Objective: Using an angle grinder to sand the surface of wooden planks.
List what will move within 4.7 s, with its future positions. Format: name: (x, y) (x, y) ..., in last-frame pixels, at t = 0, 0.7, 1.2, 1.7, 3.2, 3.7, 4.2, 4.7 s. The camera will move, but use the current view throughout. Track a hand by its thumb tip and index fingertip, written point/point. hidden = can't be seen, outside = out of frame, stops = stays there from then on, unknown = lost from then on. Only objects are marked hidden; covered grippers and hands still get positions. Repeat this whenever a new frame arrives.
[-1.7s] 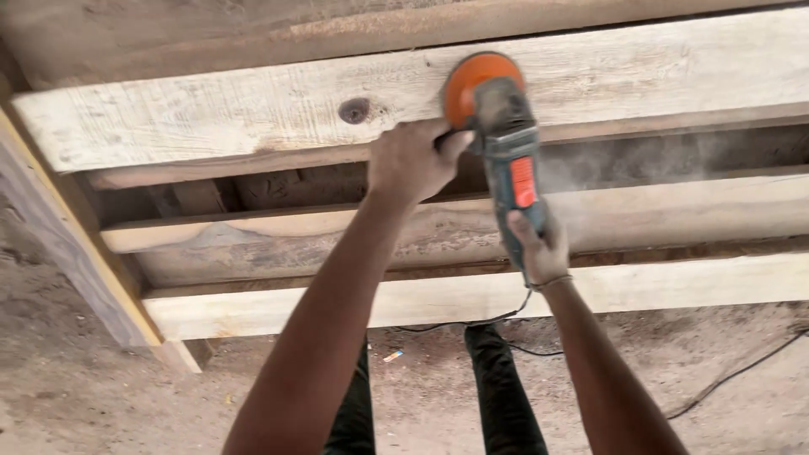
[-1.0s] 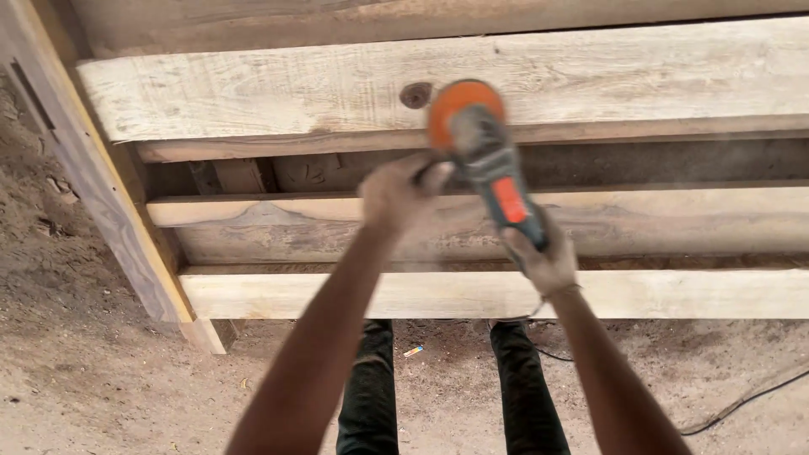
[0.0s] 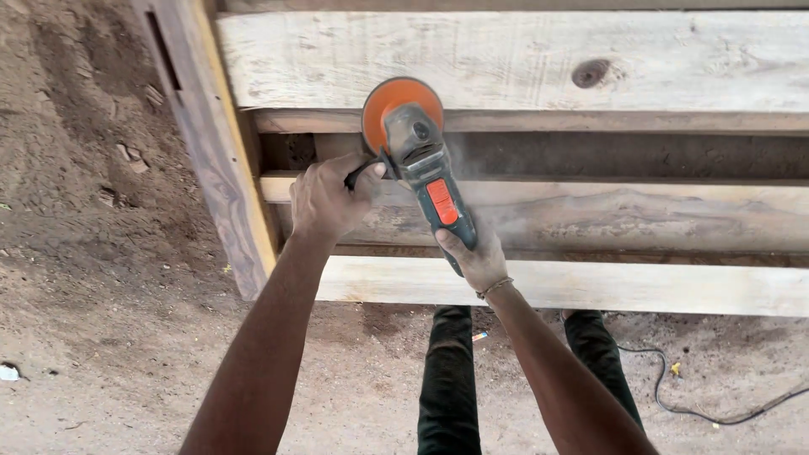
angle grinder with orange sanding disc: (426, 168) (300, 212) (343, 246) (294, 223) (270, 69) (281, 29) (247, 108) outside
left hand: (384, 163)/(374, 174) (262, 244)/(267, 245) (288, 268)/(299, 273) (253, 259)/(265, 258) (219, 87)/(215, 98) (227, 46)/(233, 64) (209, 133)/(216, 138) outside
right hand: (443, 238)/(455, 209) (339, 229)/(378, 225) (359, 287)/(382, 253) (316, 259)/(330, 198) (294, 131)/(319, 98) (306, 98)/(328, 69) (283, 157)/(296, 114) (266, 28)/(292, 4)

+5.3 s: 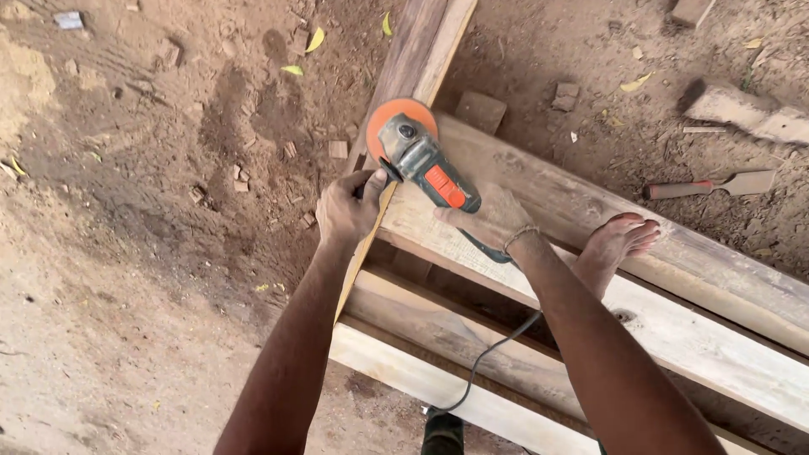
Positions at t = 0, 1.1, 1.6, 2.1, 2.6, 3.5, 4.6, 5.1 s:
angle grinder with orange sanding disc: (423, 163) (392, 177) (410, 273) (519, 258) (612, 293) (638, 275) outside outside
left hand: (382, 171)/(375, 175) (355, 189)/(348, 192) (379, 290)/(378, 294) (479, 267)/(467, 258) (567, 292)/(558, 286) (598, 272)/(572, 262) outside (492, 443)/(485, 431)
right hand: (437, 216)/(454, 203) (405, 225)/(415, 192) (427, 320)/(435, 283) (523, 314)/(545, 278) (604, 350)/(627, 311) (629, 331)/(650, 301) outside outside

